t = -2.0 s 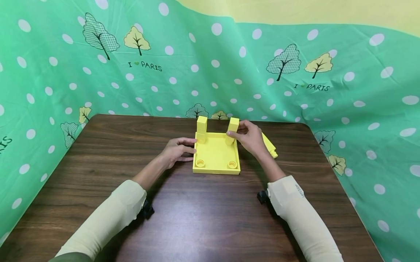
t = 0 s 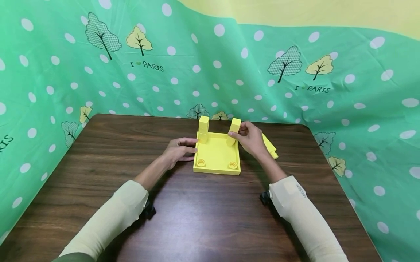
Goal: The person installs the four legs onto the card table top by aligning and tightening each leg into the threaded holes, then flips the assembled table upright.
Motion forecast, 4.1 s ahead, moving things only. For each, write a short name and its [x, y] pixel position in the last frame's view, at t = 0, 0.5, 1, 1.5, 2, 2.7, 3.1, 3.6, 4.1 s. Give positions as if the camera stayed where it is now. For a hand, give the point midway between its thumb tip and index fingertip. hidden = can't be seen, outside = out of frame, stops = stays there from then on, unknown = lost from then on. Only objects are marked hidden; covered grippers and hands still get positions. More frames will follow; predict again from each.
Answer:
right hand: [241, 131] [240, 128] [241, 126] [256, 126] [270, 134] [272, 140] [277, 140] [278, 141] [278, 136]

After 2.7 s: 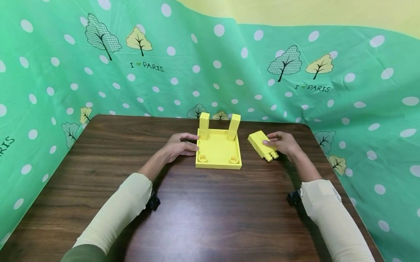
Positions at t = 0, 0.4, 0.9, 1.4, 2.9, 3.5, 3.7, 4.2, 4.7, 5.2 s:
yellow table leg: [267, 143] [270, 144] [270, 142] [272, 138] [252, 135] [244, 133] [242, 134] [232, 140] [222, 139] [212, 141]
right hand: [273, 139] [277, 140] [278, 141] [279, 135] [260, 132] [252, 131] [251, 131] [241, 134] [230, 139] [220, 141]

